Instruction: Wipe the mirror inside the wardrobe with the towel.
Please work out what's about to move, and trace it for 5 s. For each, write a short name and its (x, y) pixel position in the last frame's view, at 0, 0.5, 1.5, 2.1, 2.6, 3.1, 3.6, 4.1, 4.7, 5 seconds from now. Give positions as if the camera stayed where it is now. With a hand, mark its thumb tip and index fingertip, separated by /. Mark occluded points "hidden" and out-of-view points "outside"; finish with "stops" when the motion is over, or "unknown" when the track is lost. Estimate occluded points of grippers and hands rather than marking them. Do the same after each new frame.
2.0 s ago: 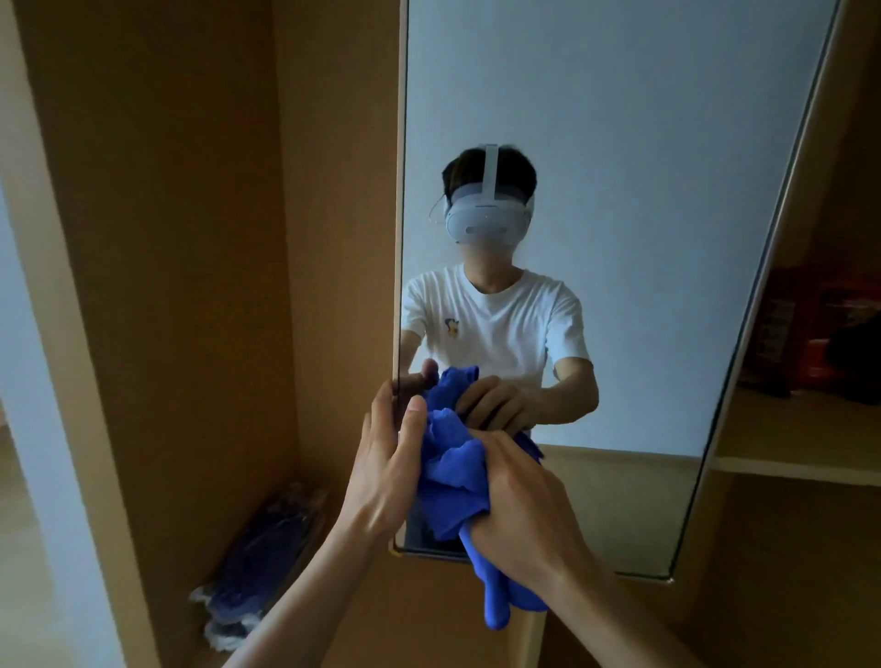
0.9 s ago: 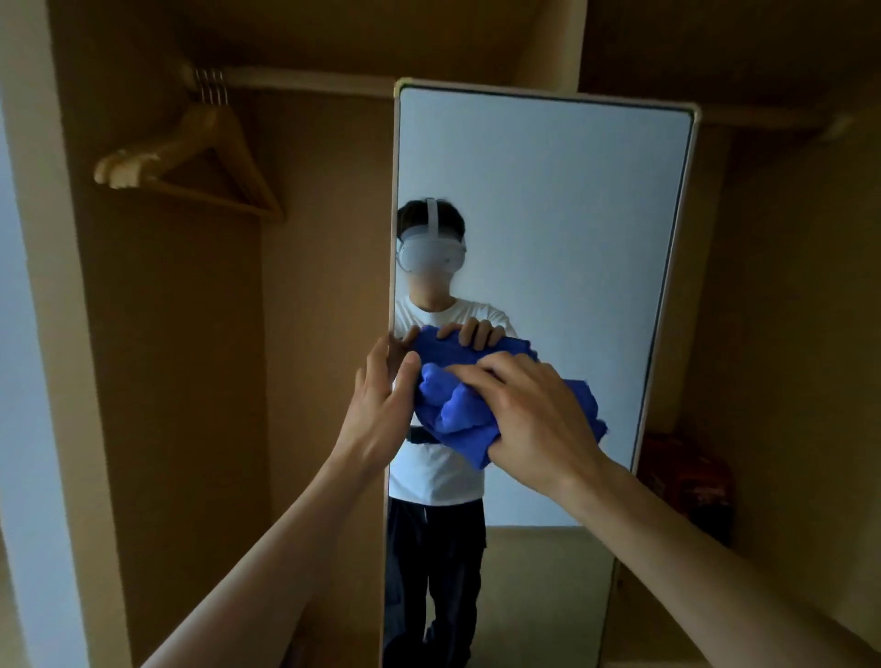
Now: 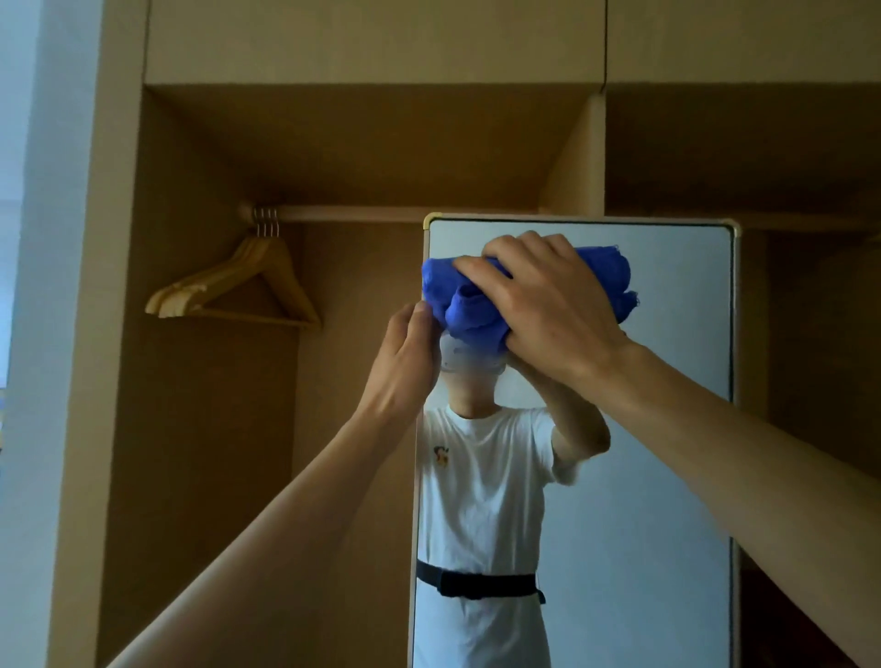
blue towel: (509, 295) (494, 245) (489, 456) (487, 629) outside outside outside outside outside outside
left hand: (426, 300)/(447, 308) (420, 301)/(435, 349) (389, 471)/(440, 492) (385, 607)/(428, 622) outside outside outside outside outside (416, 640)/(419, 624)
right hand: (498, 303)/(471, 261) (479, 244)/(453, 208) (475, 476)/(446, 426) (453, 641)/(434, 583) outside outside outside outside outside outside

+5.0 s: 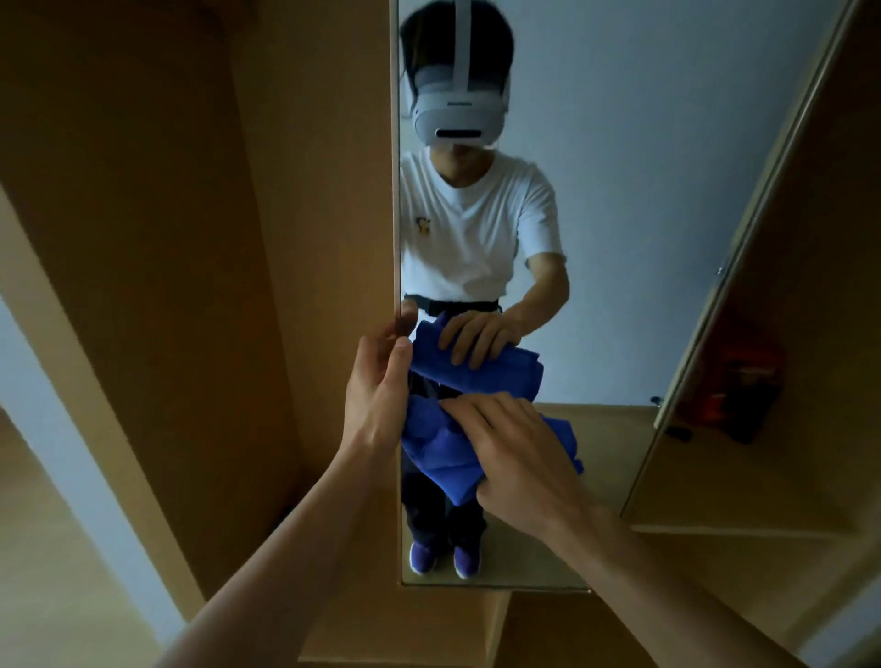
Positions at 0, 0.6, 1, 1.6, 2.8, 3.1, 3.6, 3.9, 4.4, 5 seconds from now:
blue towel: (475, 446) (600, 102) outside outside (588, 166) (565, 277) (539, 386) (530, 424) (514, 506) (507, 596)
left hand: (402, 340)/(405, 330) (440, 51)/(394, 36) outside outside (451, 166)/(396, 138) (444, 256)/(399, 223) (433, 360)/(407, 331) (431, 401)/(404, 369) (431, 470)/(403, 438) (429, 546)/(400, 518)
right hand: (479, 460)/(449, 414) (595, 124)/(551, 51) outside outside (563, 190)/(531, 136) (533, 299)/(512, 247) (510, 407)/(493, 357) (508, 437)/(487, 397) (497, 518)/(476, 483) (493, 638)/(474, 584)

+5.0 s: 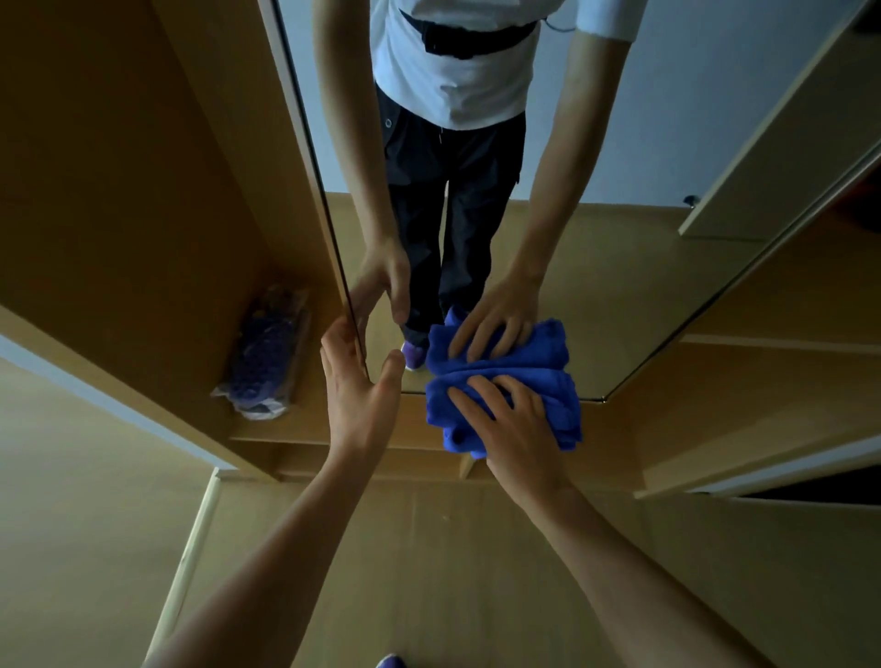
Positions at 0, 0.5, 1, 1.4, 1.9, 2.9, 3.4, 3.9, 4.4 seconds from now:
blue towel: (502, 409) (516, 447) (584, 402) outside hidden hidden hidden hidden hidden
left hand: (398, 353)/(356, 315) (405, 380)/(352, 329) (519, 438)/(514, 324) outside unknown
right hand: (480, 449)/(461, 395) (503, 460)/(473, 423) (542, 410)/(534, 362) (843, 179)/(813, 29) unknown

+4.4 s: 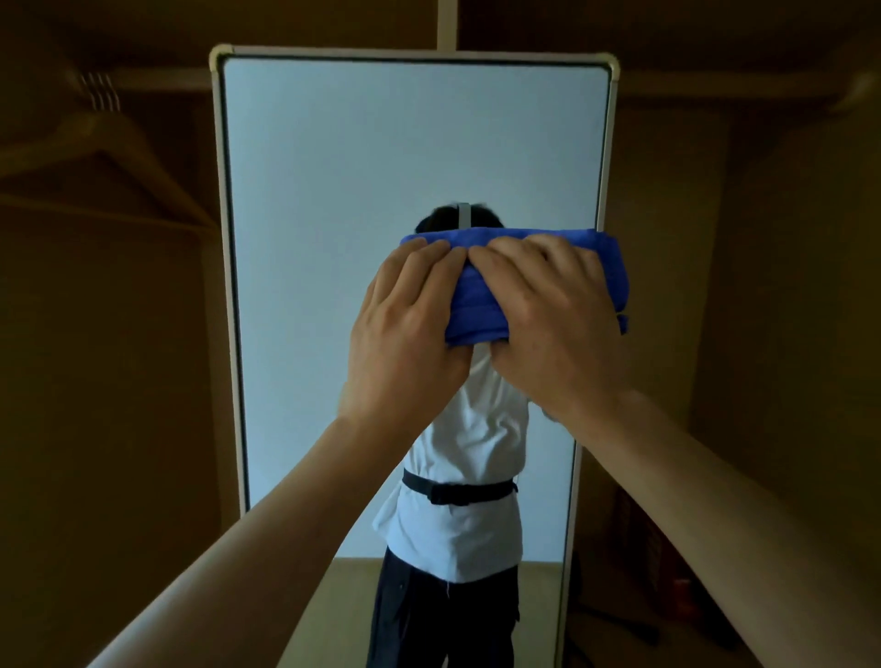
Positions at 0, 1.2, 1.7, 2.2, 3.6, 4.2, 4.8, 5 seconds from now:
blue towel: (507, 287) (478, 647) outside outside outside (565, 447) (604, 176) (602, 116)
left hand: (454, 319)/(450, 263) outside/(434, 612) outside outside outside (501, 487)/(515, 408) (534, 229)/(551, 140) (534, 170)/(554, 76)
right hand: (501, 306)/(487, 251) (477, 655)/(463, 604) outside outside outside (566, 468)/(549, 405) (602, 211)/(594, 138) (611, 137)/(596, 71)

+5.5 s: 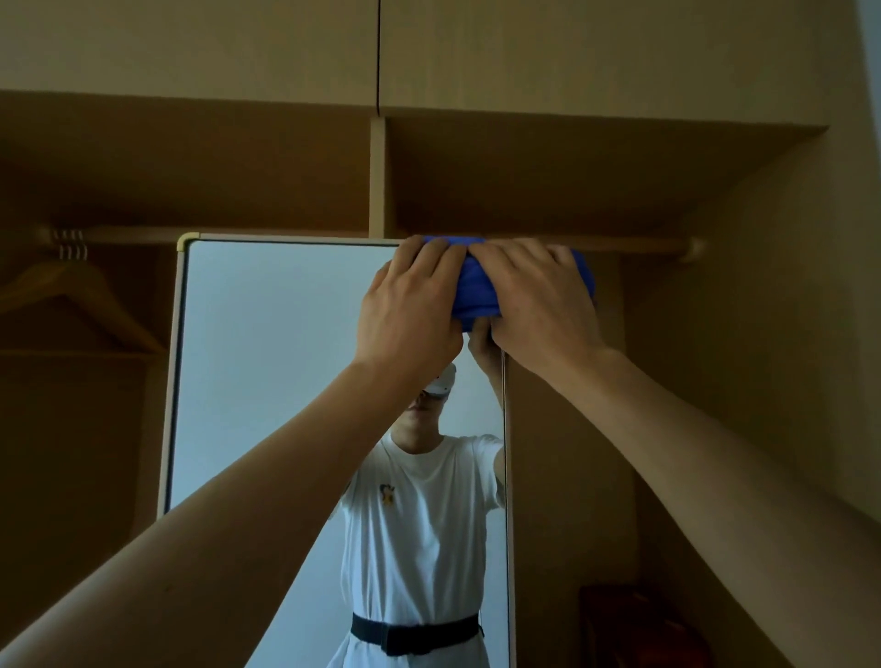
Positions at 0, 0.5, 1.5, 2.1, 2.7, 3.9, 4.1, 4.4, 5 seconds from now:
blue towel: (490, 281) (494, 347) (491, 598) outside outside outside outside outside outside
left hand: (450, 319)/(457, 259) (454, 383)/(454, 329) (445, 635)/(443, 565) outside outside outside outside outside outside
right hand: (496, 308)/(480, 257) (480, 377)/(479, 322) (494, 622)/(480, 555) outside outside outside outside outside outside

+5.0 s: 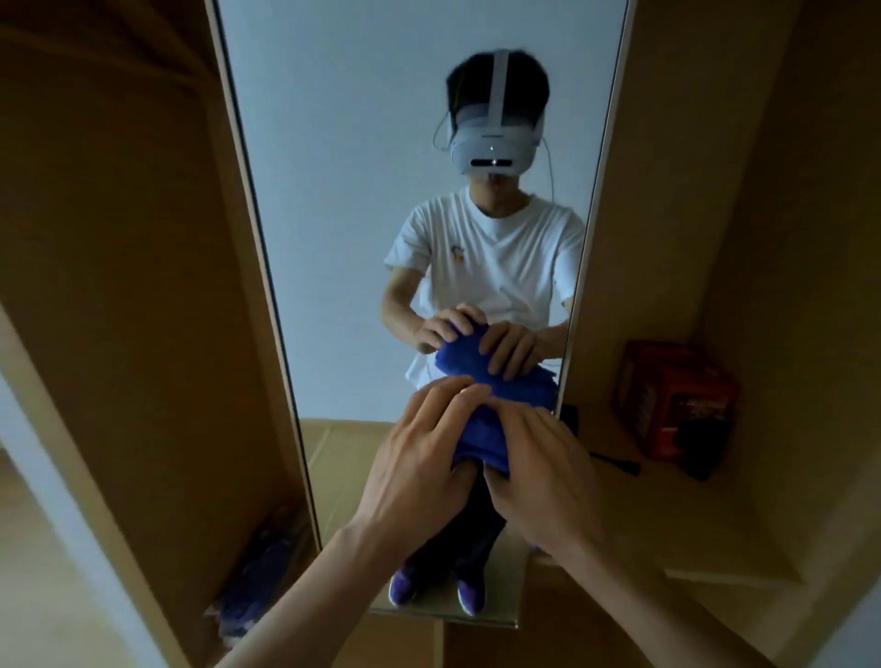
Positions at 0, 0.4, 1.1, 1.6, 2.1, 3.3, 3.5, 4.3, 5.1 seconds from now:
blue towel: (487, 435) (446, 281) outside outside outside outside outside outside outside
left hand: (460, 457)/(483, 391) (429, 303)/(420, 209) outside outside outside outside outside outside outside
right hand: (482, 463)/(484, 415) (444, 317)/(455, 249) outside outside outside outside outside outside outside

